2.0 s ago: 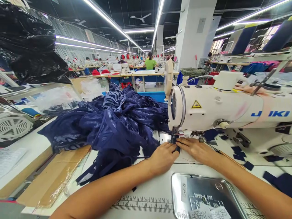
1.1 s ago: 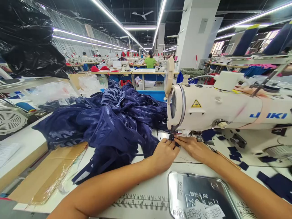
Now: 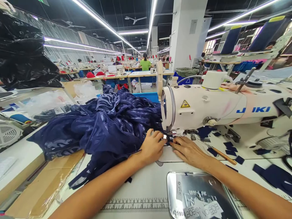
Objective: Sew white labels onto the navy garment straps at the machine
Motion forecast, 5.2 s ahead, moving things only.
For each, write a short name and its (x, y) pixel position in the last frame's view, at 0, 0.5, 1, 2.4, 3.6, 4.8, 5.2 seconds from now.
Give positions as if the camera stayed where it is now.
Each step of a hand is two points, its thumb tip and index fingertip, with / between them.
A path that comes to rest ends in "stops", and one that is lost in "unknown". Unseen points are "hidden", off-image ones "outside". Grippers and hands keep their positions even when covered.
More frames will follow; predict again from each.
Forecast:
bundle of navy garments: (103, 126) (103, 126) (103, 126) (103, 126) (103, 126) (105, 132) (105, 133)
navy garment with straps: (146, 137) (145, 139) (143, 139) (145, 124) (145, 125) (150, 133) (150, 133)
left hand: (161, 144)/(167, 141) (165, 149)/(169, 147) (163, 149)/(169, 146) (163, 139)/(164, 136) (164, 136)/(165, 132) (108, 152)/(114, 148) (107, 150)/(111, 139)
right hand: (174, 149)/(169, 144) (177, 149)/(170, 148) (177, 148)/(170, 146) (187, 151)/(181, 149) (181, 148)/(176, 150) (186, 155)/(185, 153) (184, 185)/(173, 178)

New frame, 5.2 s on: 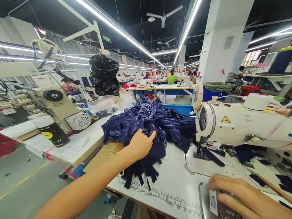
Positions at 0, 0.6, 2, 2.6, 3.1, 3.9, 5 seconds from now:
bundle of navy garments: (146, 131) (143, 132) (141, 134) (138, 127) stops
navy garment with straps: hidden (155, 161) (174, 160) (176, 151) (179, 151) (175, 147) (172, 146)
small white label: hidden hidden hidden hidden hidden (242, 207) (204, 155)
left hand: (151, 142)/(153, 135) (117, 157)/(118, 159) (168, 156)/(172, 156) (183, 156)/(188, 159) (191, 164)/(193, 169) (210, 164)/(206, 167) (209, 158)/(203, 159)
right hand: (221, 190)/(209, 180) (161, 173)/(154, 161) (187, 161)/(181, 153) (176, 132)/(174, 131) (241, 184)/(242, 192) (253, 215)/outside (207, 154)/(211, 158)

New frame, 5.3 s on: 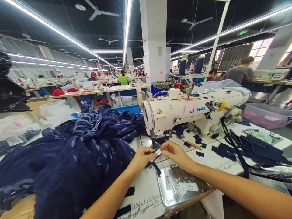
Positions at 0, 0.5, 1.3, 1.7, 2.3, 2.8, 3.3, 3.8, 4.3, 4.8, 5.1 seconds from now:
small white label: (158, 152) (157, 148) hidden hidden hidden hidden hidden hidden hidden hidden (151, 147)
small navy fabric tab: hidden (178, 129) (157, 147) (157, 146) (156, 147) (156, 148) (156, 149) (156, 145) stops
left hand: (160, 153)/(156, 157) (159, 152)/(158, 156) (153, 159)/(150, 163) (152, 158)/(151, 162) (154, 157)/(154, 159) (155, 157)/(154, 159) (154, 163)/(153, 164) (158, 157)/(159, 156) (158, 155)/(159, 153) (156, 151)/(158, 153) (147, 151)/(150, 153)
right hand: (164, 148)/(164, 148) (180, 132)/(180, 131) (159, 150)/(159, 149) (160, 148)/(161, 153) (159, 148)/(160, 154) (158, 151)/(157, 155) (165, 154)/(157, 155) (167, 148)/(157, 147) (166, 146)/(157, 145) (165, 144)/(157, 143) (163, 148)/(158, 146)

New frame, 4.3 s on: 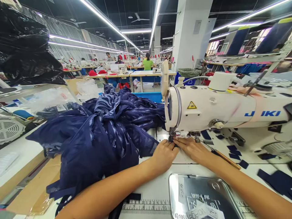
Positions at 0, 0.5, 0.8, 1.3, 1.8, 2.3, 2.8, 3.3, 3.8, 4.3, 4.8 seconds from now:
navy garment with straps: (146, 143) (146, 142) (141, 138) (142, 140) (142, 139) (141, 139) (141, 136) (142, 129) (144, 124) stops
small white label: hidden hidden (165, 142) (166, 138) (166, 137) (166, 136) (166, 134) hidden hidden hidden hidden
left hand: (172, 153)/(174, 152) (171, 149)/(172, 151) (161, 146)/(163, 148) (166, 152)/(171, 148) (165, 153)/(173, 148) (163, 152)/(172, 147) (159, 147)/(170, 143) (161, 143)/(163, 136) (164, 140)/(167, 137) (163, 139)/(167, 135) (165, 136)/(166, 135)
right hand: (184, 146)/(173, 142) (184, 143)/(173, 140) (180, 147)/(174, 144) (177, 150)/(171, 144) (179, 150)/(172, 147) (179, 150)/(172, 146) (177, 149)/(172, 142) (177, 148)/(178, 143) (188, 150)/(181, 150) (184, 151)/(178, 151) (182, 148)/(177, 149)

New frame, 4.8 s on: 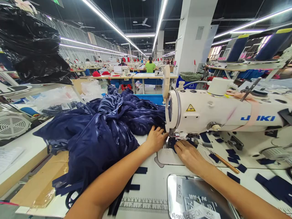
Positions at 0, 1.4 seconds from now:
left hand: (164, 137)/(166, 136) (175, 157)/(174, 164)
right hand: (180, 149)/(175, 150) (152, 130)/(150, 130)

